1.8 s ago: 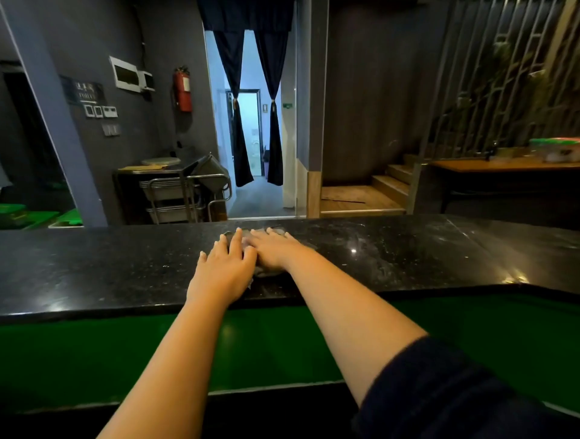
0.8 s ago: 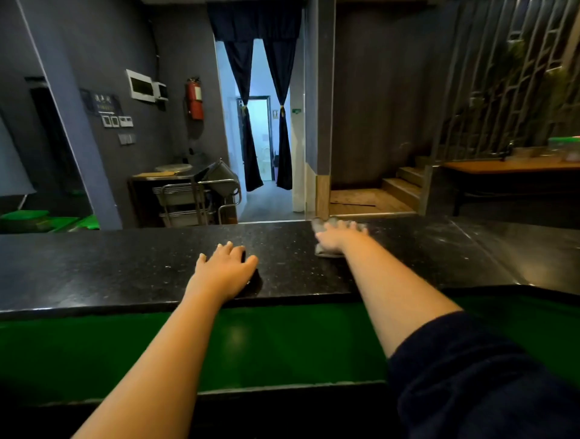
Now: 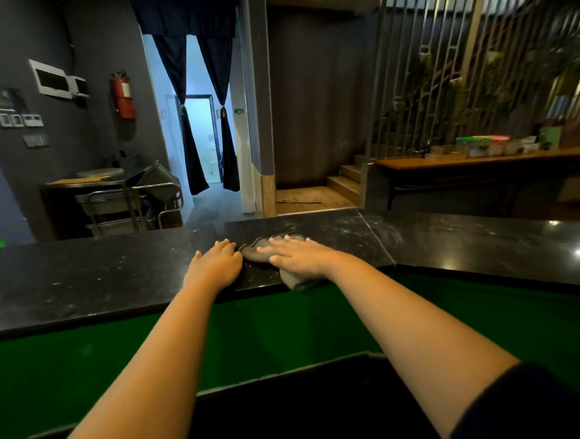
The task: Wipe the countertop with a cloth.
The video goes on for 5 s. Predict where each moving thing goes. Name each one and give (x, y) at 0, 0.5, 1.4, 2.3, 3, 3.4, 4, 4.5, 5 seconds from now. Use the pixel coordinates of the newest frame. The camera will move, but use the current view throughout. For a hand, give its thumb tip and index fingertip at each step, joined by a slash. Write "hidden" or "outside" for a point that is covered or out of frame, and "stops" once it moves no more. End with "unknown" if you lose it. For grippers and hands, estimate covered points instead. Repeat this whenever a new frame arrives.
gray cleaning cloth: (283, 260) (282, 223) (299, 257) (310, 231) (334, 239) (364, 248) (340, 213) (368, 224) (367, 213)
left hand: (233, 251)/(234, 242) (240, 252)/(238, 237) (239, 258)/(236, 262) (287, 248)/(278, 234) (282, 248)/(277, 235) (348, 233)/(334, 217) (345, 217)/(338, 213) (362, 229)/(371, 222) (371, 219)/(374, 212)
right hand: (271, 253)/(262, 243) (272, 223)/(269, 214) (287, 255)/(283, 243) (298, 228)/(294, 220) (324, 232)/(325, 223) (397, 252)/(400, 220) (412, 282)/(405, 228) (413, 281)/(412, 228) (415, 279)/(417, 229)

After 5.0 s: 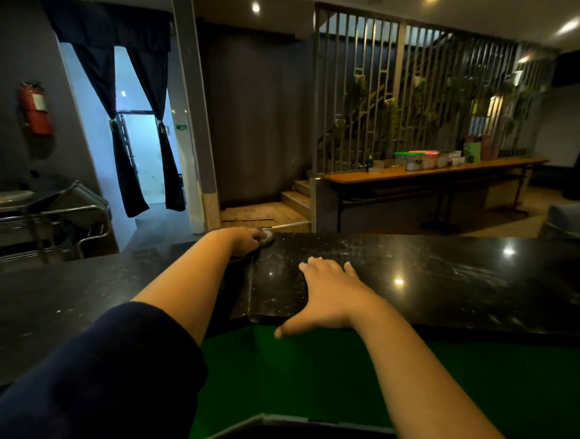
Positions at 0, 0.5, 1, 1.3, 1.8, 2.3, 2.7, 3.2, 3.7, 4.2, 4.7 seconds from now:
gray cleaning cloth: (256, 239) (216, 281) (240, 281) (229, 293) (241, 312) (262, 289) (285, 268) (264, 242) (263, 243) (353, 278) (380, 255)
left hand: (258, 247)/(267, 237) (231, 289)/(238, 272) (256, 293)/(266, 272) (209, 285)/(233, 264) (252, 284)/(267, 277) (197, 283)/(205, 268) (250, 281)/(243, 262) (243, 273)/(237, 254) (239, 271)/(230, 254) (266, 274)/(259, 258) (314, 284)/(312, 265)
right hand: (276, 334)/(298, 259) (293, 339)/(330, 270) (291, 332)/(332, 271) (289, 335)/(332, 271) (289, 314)/(317, 269) (257, 288)/(252, 278) (280, 273)/(273, 262) (238, 247)/(257, 239) (252, 251)/(253, 248) (352, 285)/(339, 273) (357, 262)/(372, 254)

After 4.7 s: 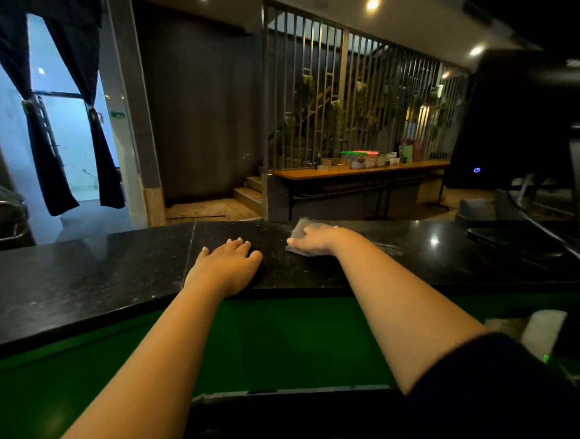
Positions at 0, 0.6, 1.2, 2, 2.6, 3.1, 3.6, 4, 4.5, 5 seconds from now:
gray cleaning cloth: (310, 236) (286, 246) (386, 267) (347, 231) (321, 257) (321, 268) (294, 256) (245, 247) (150, 257) (90, 275)
left hand: (249, 263)/(249, 247) (246, 254)/(241, 248) (318, 251)/(299, 239) (293, 259)/(293, 240) (287, 244)/(281, 222) (279, 242)/(267, 224) (216, 263)/(208, 247) (87, 275)/(72, 254) (76, 272)/(70, 249) (56, 265)/(49, 236)
right hand: (289, 242)/(304, 237) (284, 251)/(277, 243) (365, 261)/(384, 248) (325, 237)/(338, 238) (317, 259)/(306, 247) (315, 270)/(310, 260) (278, 260)/(284, 254) (228, 249)/(246, 248) (150, 259)/(151, 251) (71, 283)/(73, 283)

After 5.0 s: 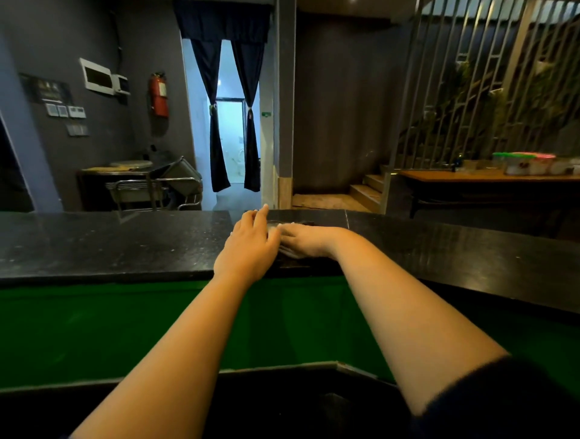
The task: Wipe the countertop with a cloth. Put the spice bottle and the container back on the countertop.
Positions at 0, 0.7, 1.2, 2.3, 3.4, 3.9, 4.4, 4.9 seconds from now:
gray cleaning cloth: (286, 237) (238, 262) (262, 279) hidden hidden hidden hidden hidden
left hand: (274, 225)/(266, 204) (191, 238)/(195, 239) (203, 267)/(195, 248) unknown
right hand: (277, 240)/(272, 241) (232, 262)/(229, 251) (272, 290)/(260, 273) unknown

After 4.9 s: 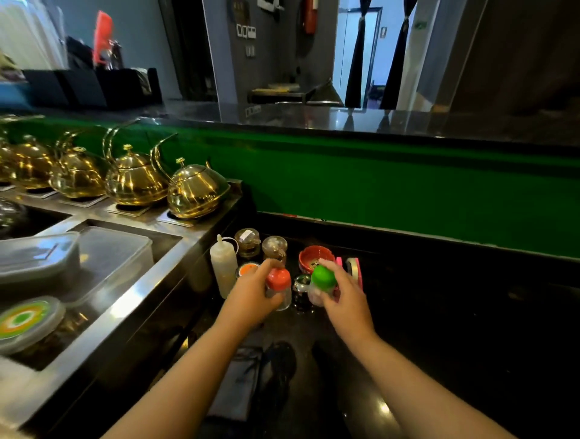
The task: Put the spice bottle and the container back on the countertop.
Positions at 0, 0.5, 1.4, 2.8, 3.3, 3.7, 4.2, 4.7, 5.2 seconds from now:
small shaker with red lid: (279, 288) (260, 154) (258, 100) stops
small shaker with green lid: (322, 284) (288, 156) (281, 99) stops
glass jar with orange-labeled lid: (248, 273) (248, 273) hidden (249, 280) (249, 276) (221, 213) (180, 109) (175, 76) (177, 83)
glass cruet of dark sauce: (275, 251) (275, 251) hidden (275, 255) (281, 247) (267, 195) (219, 104) (207, 79) (204, 84)
left hand: (283, 296)/(285, 266) (265, 156)/(264, 125) (262, 101)/(255, 80) (264, 294)/(239, 277) (266, 293)/(243, 269) (240, 230)/(213, 203) (196, 123)/(173, 105) (190, 81)/(167, 73) (195, 89)/(167, 81)
right hand: (315, 292)/(319, 261) (281, 158)/(286, 129) (279, 100)/(279, 78) (266, 271)/(279, 252) (271, 262)/(283, 244) (257, 210)/(268, 192) (210, 111)/(225, 101) (200, 80)/(216, 73) (197, 95)/(216, 87)

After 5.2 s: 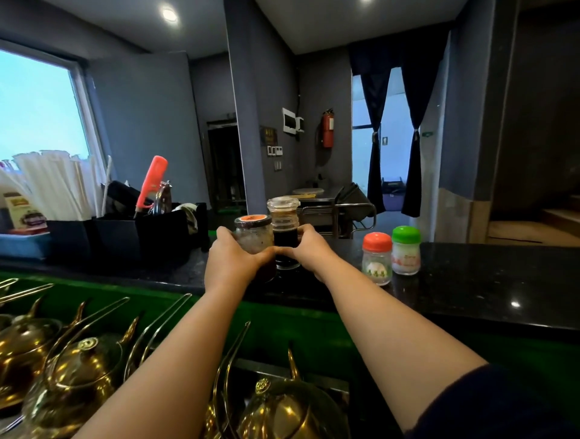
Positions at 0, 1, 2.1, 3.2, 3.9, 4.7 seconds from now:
glass jar with orange-labeled lid: (255, 242) (256, 248) (294, 298) hidden hidden (252, 241)
glass cruet of dark sauce: (285, 232) (270, 218) stops
glass cruet with white sticker on lid: outside outside outside (327, 243) (312, 228) (312, 228)
white plastic squeeze bottle: outside outside outside (273, 253) (279, 253) (284, 237)
left hand: (281, 247)/(238, 237) (271, 267)/(234, 251) outside (293, 223)/(256, 185) (295, 226)/(264, 192) (263, 257)/(232, 236)
right hand: (274, 249)/(295, 231) (311, 299)/(314, 283) outside (309, 243)/(326, 222) (311, 242)/(313, 236) (279, 254)/(289, 237)

